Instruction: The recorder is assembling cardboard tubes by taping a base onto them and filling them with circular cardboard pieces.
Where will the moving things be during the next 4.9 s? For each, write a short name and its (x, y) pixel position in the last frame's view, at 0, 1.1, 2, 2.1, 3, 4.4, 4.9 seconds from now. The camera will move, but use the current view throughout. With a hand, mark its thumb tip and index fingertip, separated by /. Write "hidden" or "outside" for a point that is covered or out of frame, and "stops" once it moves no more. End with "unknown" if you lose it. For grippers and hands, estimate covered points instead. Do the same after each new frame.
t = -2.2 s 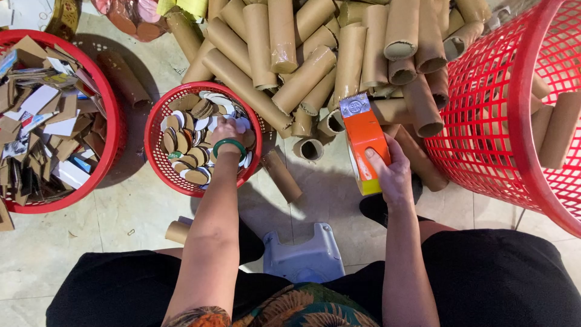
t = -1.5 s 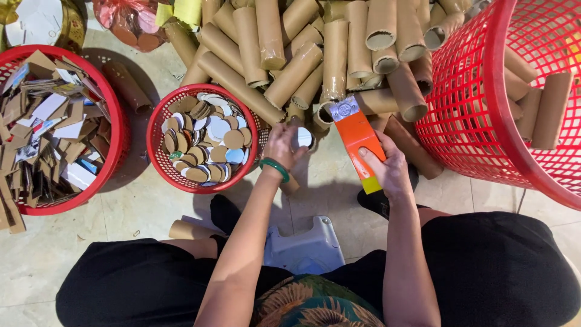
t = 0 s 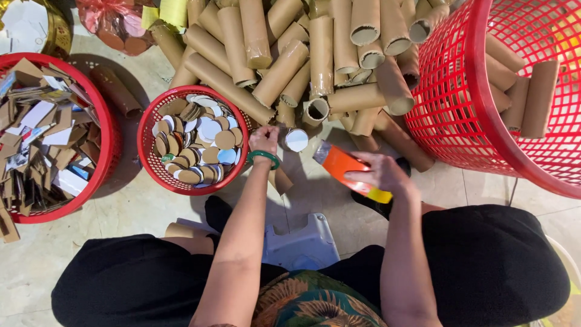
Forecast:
orange tape dispenser: (350, 170) (347, 164) (328, 162) (332, 161) (332, 161) (337, 160) (346, 155)
white cardboard disc: (296, 140) (300, 143) hidden hidden (291, 138) (295, 130) (273, 120)
left hand: (276, 127)/(273, 128) (303, 153)/(300, 130) (291, 129)/(297, 133) (286, 126)/(288, 128) (284, 131)/(281, 123) (306, 132)/(297, 118) (283, 114)/(280, 110)
right hand: (348, 179)/(354, 153) (321, 187)/(328, 154) (342, 178)/(335, 151) (348, 177)/(338, 150) (329, 171)/(333, 147) (319, 172)/(332, 144) (351, 147)/(351, 140)

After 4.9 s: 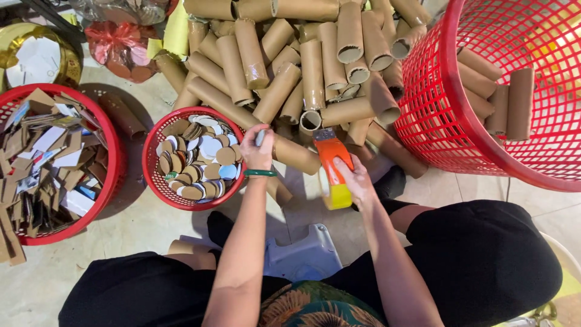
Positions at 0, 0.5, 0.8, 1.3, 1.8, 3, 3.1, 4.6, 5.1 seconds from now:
orange tape dispenser: (333, 167) (338, 164) (346, 160) (348, 152) (353, 149) (348, 148) (346, 150) (340, 162) (331, 180)
brown cardboard tube: (289, 152) (291, 152) (285, 136) (276, 41) (285, 35) stops
brown cardboard tube: (350, 33) (350, 33) (350, 33) (350, 33) (347, 37) (291, 160) stops
left hand: (270, 131)/(267, 128) (273, 136)/(265, 147) (254, 117)/(265, 116) (248, 54)/(260, 48) (339, 68)/(346, 47) (280, 147)/(275, 143) (249, 144)/(248, 141) (281, 156)/(279, 151) (288, 144)/(299, 149)
right hand: (337, 160)/(337, 153) (338, 160)/(343, 151) (348, 159)/(350, 146) (356, 152)/(356, 140) (365, 151)/(365, 139) (357, 151)/(359, 136) (356, 153)/(357, 139) (348, 166)/(347, 151) (346, 193)/(338, 166)

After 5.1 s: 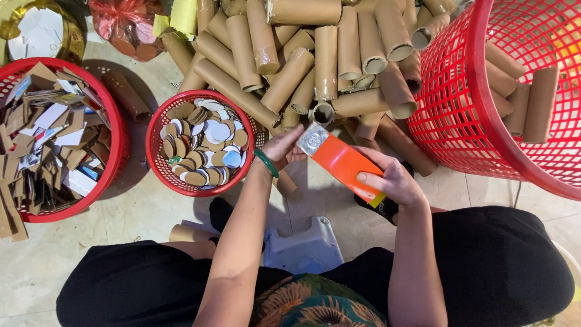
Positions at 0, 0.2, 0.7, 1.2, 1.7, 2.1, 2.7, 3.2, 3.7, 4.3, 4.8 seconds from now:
orange tape dispenser: (343, 164) (341, 167) (363, 175) (341, 174) (336, 172) (343, 176) (330, 163) (355, 172) (332, 168) (343, 160) (339, 171)
brown cardboard disc: (300, 144) (301, 144) (301, 143) (301, 143) (302, 145) (296, 145) (294, 143) (293, 142) (293, 142) (303, 139) (284, 117)
left hand: (300, 126)/(310, 132) (302, 131)/(306, 132) (274, 124)/(274, 125) (290, 141)/(279, 139) (310, 150)/(296, 133) (290, 159)/(301, 129) (294, 136)/(302, 136) (262, 124)/(268, 131) (284, 135)/(274, 129) (310, 142)/(307, 124) (299, 115)/(277, 100)
right hand: (358, 178)/(351, 151) (353, 179)/(348, 153) (362, 179)/(362, 161) (336, 177)/(341, 159) (328, 181)/(339, 158) (338, 179)/(342, 160) (345, 178)/(337, 150) (361, 184)/(357, 158) (327, 176)/(335, 152) (320, 180)/(326, 151) (329, 176)/(339, 150)

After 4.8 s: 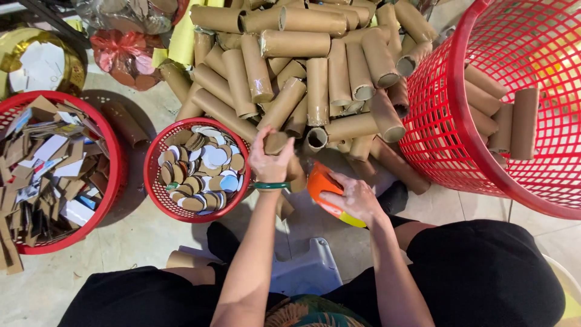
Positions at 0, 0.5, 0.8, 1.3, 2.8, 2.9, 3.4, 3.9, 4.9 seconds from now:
orange tape dispenser: (331, 193) (341, 186) (331, 185) (340, 181) (364, 168) (366, 168) (380, 162) (380, 170) (351, 167)
brown cardboard tube: (286, 159) (284, 162) (270, 160) (239, 162) (303, 58) stops
brown cardboard disc: (276, 143) (254, 149) hidden hidden hidden hidden hidden hidden hidden
brown cardboard tube: (379, 58) (379, 58) (379, 58) (379, 58) (379, 58) (379, 58) (367, 56) (330, 122) (287, 178)
brown cardboard tube: (359, 70) (359, 70) (359, 70) (359, 70) (359, 70) (353, 66) (343, 123) (333, 151) (282, 202)
left hand: (291, 140)/(269, 127) (267, 140)/(245, 140) (253, 154)/(258, 143) (218, 166)/(225, 162) (349, 118)/(355, 105) (346, 106)/(365, 90) (347, 94)/(353, 85) (299, 150)/(299, 141) (263, 194)/(259, 185)
right hand: (322, 198)/(331, 172) (336, 187)/(343, 169) (329, 189)/(333, 170) (338, 184)/(342, 167) (366, 173)/(374, 156) (369, 172)/(377, 156) (388, 169)/(397, 154) (391, 179)/(394, 159) (355, 171)/(354, 155)

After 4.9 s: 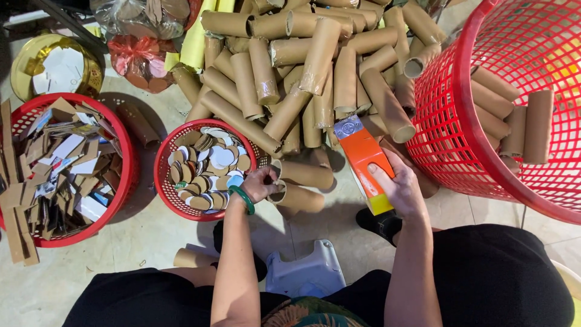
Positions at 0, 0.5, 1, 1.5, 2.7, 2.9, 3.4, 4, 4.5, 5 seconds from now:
orange tape dispenser: (367, 163) (363, 163) (351, 167) (350, 167) (348, 168) (347, 168) (351, 171) (332, 191) (334, 205) (349, 195)
brown cardboard tube: (302, 174) (289, 170) (294, 167) stops
white cardboard disc: hidden hidden hidden hidden (234, 152) (250, 145) (295, 161) hidden hidden (297, 169)
left hand: (278, 189)/(273, 181) (276, 182)/(271, 176) (298, 189)/(287, 163) (289, 184)/(276, 152) (235, 167)/(223, 151) (257, 151)/(231, 134) (297, 170)/(283, 137) (286, 161)/(300, 163) (289, 168)/(290, 170) (270, 158)/(268, 162)
right hand: (370, 167)/(370, 151) (368, 165)/(372, 150) (355, 171)/(355, 158) (354, 170)/(352, 157) (352, 172)/(354, 156) (351, 171)/(352, 156) (352, 172)/(355, 160) (347, 200)/(341, 176) (351, 220)/(345, 189) (348, 206)/(353, 179)

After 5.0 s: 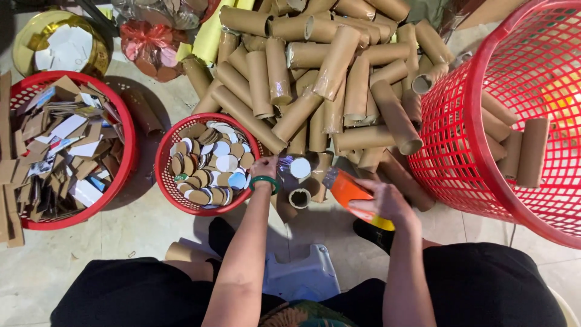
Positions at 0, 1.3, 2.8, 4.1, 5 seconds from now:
orange tape dispenser: (354, 195) (344, 195) (336, 191) (349, 187) (363, 163)
brown cardboard tube: (302, 174) (307, 172) (298, 169) (306, 173) (288, 125)
left hand: (275, 155)/(273, 159) (305, 180)/(312, 156) (285, 151)/(285, 155) (316, 175)/(315, 153) (260, 143)/(263, 134)
right hand: (352, 206)/(358, 180) (330, 205)/(341, 180) (333, 198)/(339, 177) (332, 209)/(341, 178) (362, 174)/(368, 154)

